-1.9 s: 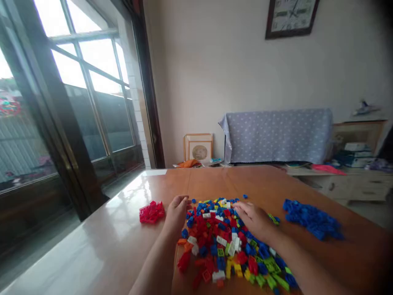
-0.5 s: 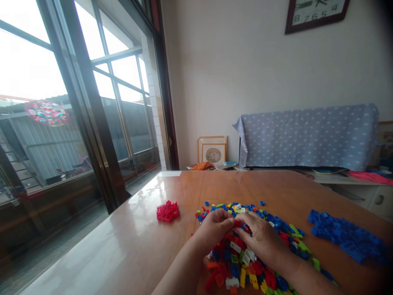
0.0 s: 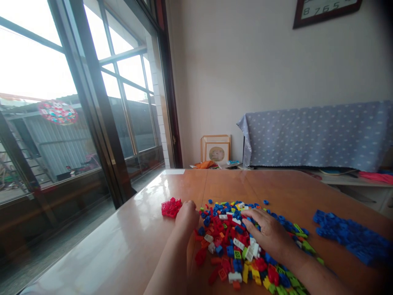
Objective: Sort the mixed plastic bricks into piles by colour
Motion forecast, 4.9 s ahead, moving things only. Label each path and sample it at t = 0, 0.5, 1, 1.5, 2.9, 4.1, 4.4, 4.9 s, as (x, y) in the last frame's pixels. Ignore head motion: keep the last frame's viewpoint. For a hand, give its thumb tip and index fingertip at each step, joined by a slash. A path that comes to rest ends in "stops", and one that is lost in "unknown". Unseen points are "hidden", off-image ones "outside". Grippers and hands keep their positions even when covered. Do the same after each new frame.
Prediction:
small blue brick: hidden hidden hidden hidden (244, 221) (304, 226) (317, 227) hidden
left hand: (195, 214)/(197, 210) (200, 209)/(201, 208) (194, 210)/(194, 211) (203, 211)/(205, 210) (246, 218)/(241, 207) (229, 212)/(229, 212) (234, 219)/(233, 214) (244, 234)/(238, 215)
right hand: (247, 221)/(242, 216) (250, 219)/(245, 216) (249, 221)/(245, 218) (256, 214)/(251, 213) (242, 228)/(236, 218) unknown

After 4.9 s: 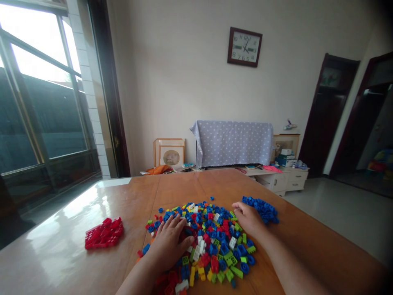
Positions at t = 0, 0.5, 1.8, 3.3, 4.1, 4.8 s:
small blue brick: hidden (210, 215) (210, 200) (246, 205) hidden hidden
left hand: (192, 238)/(188, 220) (191, 239)/(189, 222) (189, 237)/(187, 221) (186, 226)/(187, 223) stops
right hand: (236, 211)/(231, 207) (212, 218)/(212, 216) (212, 207)/(209, 206) (249, 203)/(245, 198) (239, 212)/(236, 209) (229, 214)/(228, 213)

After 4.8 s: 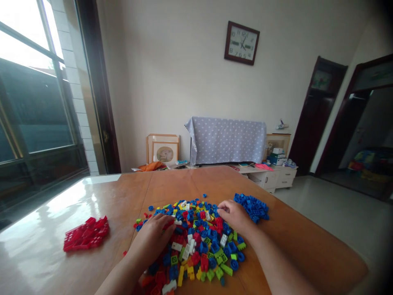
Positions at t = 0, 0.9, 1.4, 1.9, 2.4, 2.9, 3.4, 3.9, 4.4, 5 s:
right hand: (220, 211)/(220, 211) (234, 209)/(234, 210) (224, 222)/(221, 220) (225, 214)/(225, 211) (217, 241)/(215, 232) (220, 225)/(216, 220) (220, 230)/(219, 230) (224, 227)/(221, 225) (219, 228)/(216, 227) (228, 217)/(226, 217)

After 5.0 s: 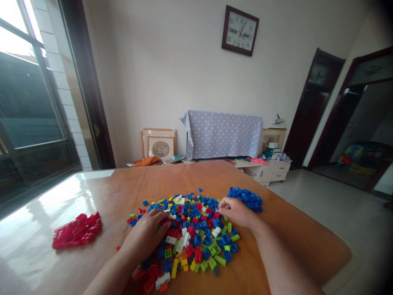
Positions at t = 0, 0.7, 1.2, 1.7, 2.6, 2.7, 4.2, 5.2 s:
small red brick: hidden hidden hidden hidden (216, 213) (216, 213) (98, 238) hidden
left hand: (170, 222)/(172, 216) (170, 223)/(173, 217) (170, 223)/(173, 218) (171, 223)/(173, 218) (171, 221)/(174, 216) (171, 220)/(174, 216) (138, 215)/(136, 212) (134, 213)/(128, 215)
right hand: (222, 211)/(221, 211) (223, 207)/(222, 208) (238, 201)/(235, 196) (233, 199)/(232, 200) (218, 217)/(216, 215) (217, 216)/(215, 214) (199, 214)/(197, 211) (209, 207)/(208, 209)

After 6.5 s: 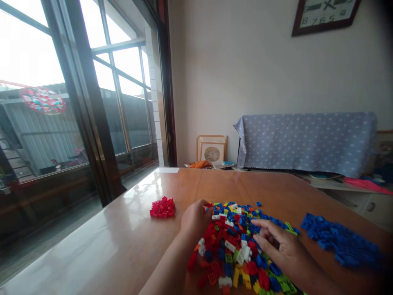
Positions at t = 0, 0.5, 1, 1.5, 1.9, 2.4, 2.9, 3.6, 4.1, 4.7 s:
right hand: (258, 239)/(251, 226) (261, 239)/(254, 229) (262, 238)/(257, 230) (262, 236)/(257, 230) (264, 231)/(259, 228) (266, 229)/(261, 226) (255, 245)/(249, 239) (266, 229)/(260, 226) (269, 228)/(263, 226) (230, 238)/(226, 234)

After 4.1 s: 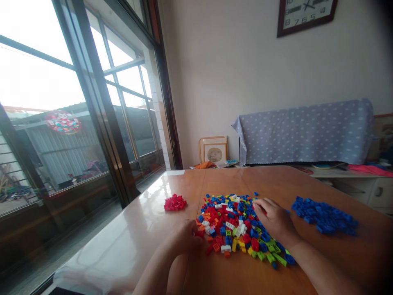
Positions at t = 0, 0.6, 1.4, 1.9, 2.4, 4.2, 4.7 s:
small red brick: hidden (220, 210) (192, 202) (179, 198) hidden hidden hidden
left hand: (197, 242)/(195, 236) (221, 215)/(220, 216) (201, 195)/(199, 197) (178, 196)/(178, 198) unknown
right hand: (257, 207)/(253, 206) (225, 213)/(223, 213) (242, 204)/(240, 202) (242, 206)/(241, 201) (242, 206)/(241, 201) (240, 208)/(237, 207) (244, 205)/(241, 205)

